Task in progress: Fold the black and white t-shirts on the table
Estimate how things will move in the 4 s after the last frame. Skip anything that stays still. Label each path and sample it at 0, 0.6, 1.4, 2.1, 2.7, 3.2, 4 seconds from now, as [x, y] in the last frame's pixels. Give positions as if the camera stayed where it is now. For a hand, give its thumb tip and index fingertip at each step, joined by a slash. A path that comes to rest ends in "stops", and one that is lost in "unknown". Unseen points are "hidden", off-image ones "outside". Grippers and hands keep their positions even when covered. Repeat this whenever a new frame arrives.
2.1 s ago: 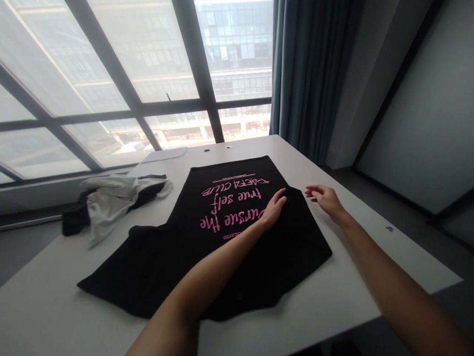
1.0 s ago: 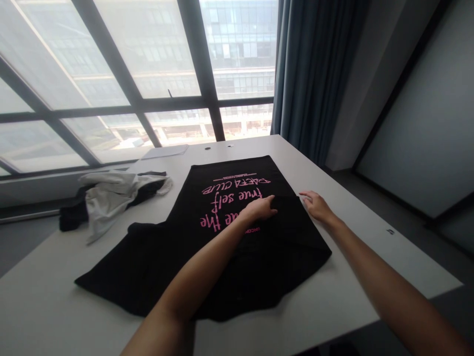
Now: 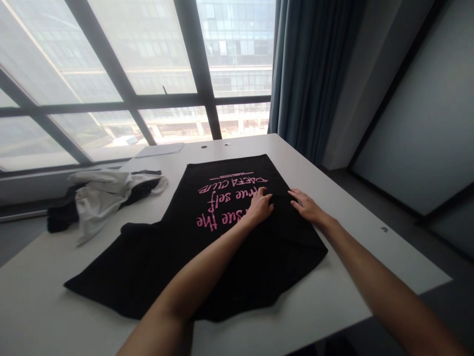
left hand: [273, 204]/[277, 195] [320, 284]/[338, 258] [292, 221]/[292, 205] [263, 197]/[268, 192] [274, 204]/[279, 195] [292, 220]/[299, 220] [317, 259]/[315, 246]

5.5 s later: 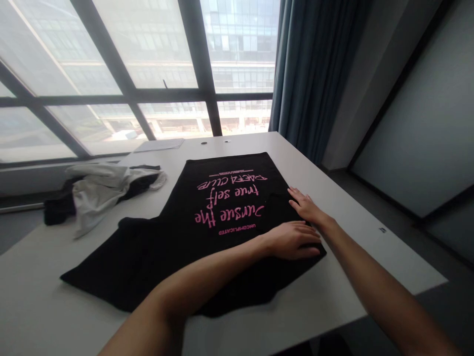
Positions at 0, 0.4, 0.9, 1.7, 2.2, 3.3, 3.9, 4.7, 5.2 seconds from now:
black t-shirt with pink lettering: [221, 228] [223, 228] [222, 229] [222, 228] [222, 227] [231, 227] [233, 225] [226, 228] [228, 228]
left hand: [317, 253]/[323, 244] [286, 212]/[282, 198] [286, 213]/[281, 198] unknown
right hand: [291, 200]/[286, 189] [288, 203]/[284, 193] [287, 204]/[284, 193] [289, 203]/[284, 193] [289, 203]/[284, 193] [290, 204]/[286, 195] [291, 204]/[286, 196] [276, 198]/[273, 186] [184, 231]/[174, 221]

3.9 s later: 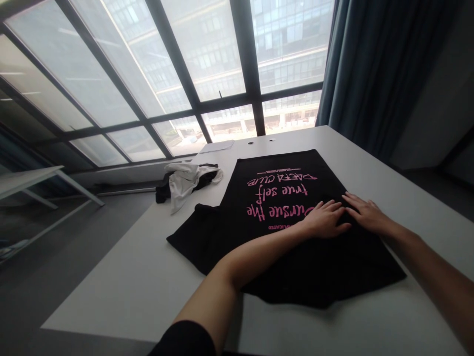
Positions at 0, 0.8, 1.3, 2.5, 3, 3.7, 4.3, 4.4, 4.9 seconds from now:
left hand: [351, 226]/[348, 208] [214, 220]/[216, 209] [186, 226]/[179, 224] [218, 209]/[222, 210] [225, 221]/[229, 209] [229, 225]/[234, 212] [229, 222]/[231, 209] [228, 221]/[231, 209] [231, 224]/[235, 209]
right hand: [347, 207]/[341, 196] [331, 198]/[327, 184] [241, 218]/[233, 208] [242, 209]/[238, 203] [245, 219]/[235, 211] [237, 207]/[237, 206] [238, 199]/[236, 198] [233, 209]/[229, 204] [234, 228]/[231, 215]

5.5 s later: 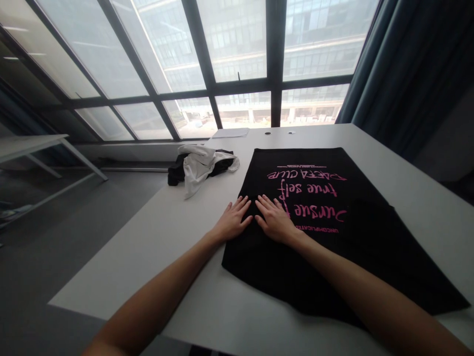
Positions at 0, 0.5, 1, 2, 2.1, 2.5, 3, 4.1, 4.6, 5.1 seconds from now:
left hand: [252, 217]/[252, 201] [258, 223]/[261, 207] [237, 204]/[246, 195] [248, 212]/[248, 199] [248, 212]/[248, 199] [247, 212]/[247, 200] [264, 232]/[269, 214] [257, 222]/[264, 214] stops
right hand: [256, 217]/[254, 201] [268, 204]/[261, 194] [275, 201]/[268, 201] [265, 213]/[261, 202] [264, 213]/[261, 202] [264, 213]/[260, 202] [271, 207]/[263, 197] [269, 210]/[262, 201] [268, 210]/[261, 200] [310, 212]/[300, 202]

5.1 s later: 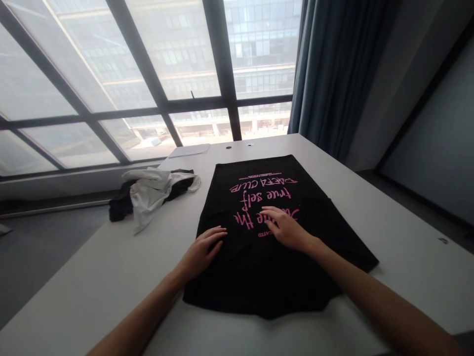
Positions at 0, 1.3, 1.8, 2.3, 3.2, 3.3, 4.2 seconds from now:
left hand: [222, 242]/[228, 234] [236, 278]/[250, 254] [221, 241]/[225, 225] [221, 238]/[224, 222] [234, 264]/[244, 241] [235, 265]/[245, 242] [227, 246]/[236, 229]
right hand: [267, 220]/[257, 213] [296, 215]/[296, 203] [297, 215]/[299, 204] [295, 217]/[296, 206] [265, 259]/[255, 236] [266, 256]/[256, 234] [270, 246]/[262, 228]

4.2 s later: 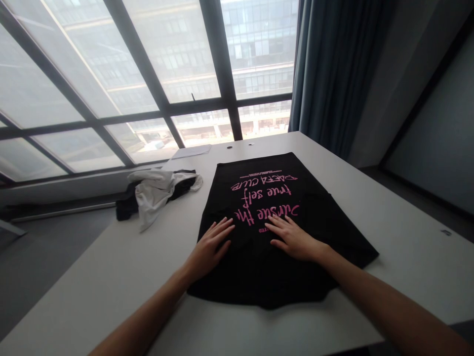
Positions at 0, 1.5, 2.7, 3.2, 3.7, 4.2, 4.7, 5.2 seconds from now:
right hand: [271, 242]/[263, 225] [271, 243]/[263, 226] [270, 240]/[264, 226] [278, 226]/[269, 217] [288, 229]/[276, 217] [288, 227]/[278, 216] [288, 225]/[278, 214] [294, 212]/[289, 203]

